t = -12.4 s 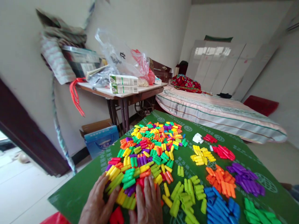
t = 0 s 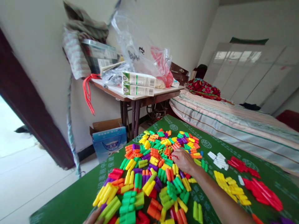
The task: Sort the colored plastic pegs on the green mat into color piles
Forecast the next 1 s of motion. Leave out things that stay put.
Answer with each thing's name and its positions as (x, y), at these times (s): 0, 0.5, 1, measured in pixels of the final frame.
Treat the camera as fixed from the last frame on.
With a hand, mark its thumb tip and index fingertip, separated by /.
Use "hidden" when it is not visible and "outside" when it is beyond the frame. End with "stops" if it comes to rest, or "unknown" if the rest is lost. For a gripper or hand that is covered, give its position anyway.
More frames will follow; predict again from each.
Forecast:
right hand: (174, 155)/(173, 162) (164, 159)/(163, 161) (162, 167)/(161, 170)

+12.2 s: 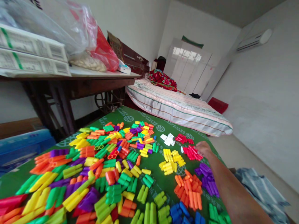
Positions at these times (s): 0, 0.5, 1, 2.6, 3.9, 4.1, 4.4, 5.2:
right hand: (194, 145)/(196, 148) (168, 160)/(167, 159) (122, 215)/(113, 219) (178, 141)/(179, 143) (181, 144)/(182, 145) (159, 168)/(158, 169) outside outside

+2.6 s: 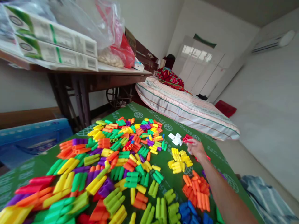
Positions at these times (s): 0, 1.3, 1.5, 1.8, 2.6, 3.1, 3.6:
right hand: (186, 141)/(186, 142) (189, 144)/(189, 145) (169, 165)/(167, 166) outside outside outside outside

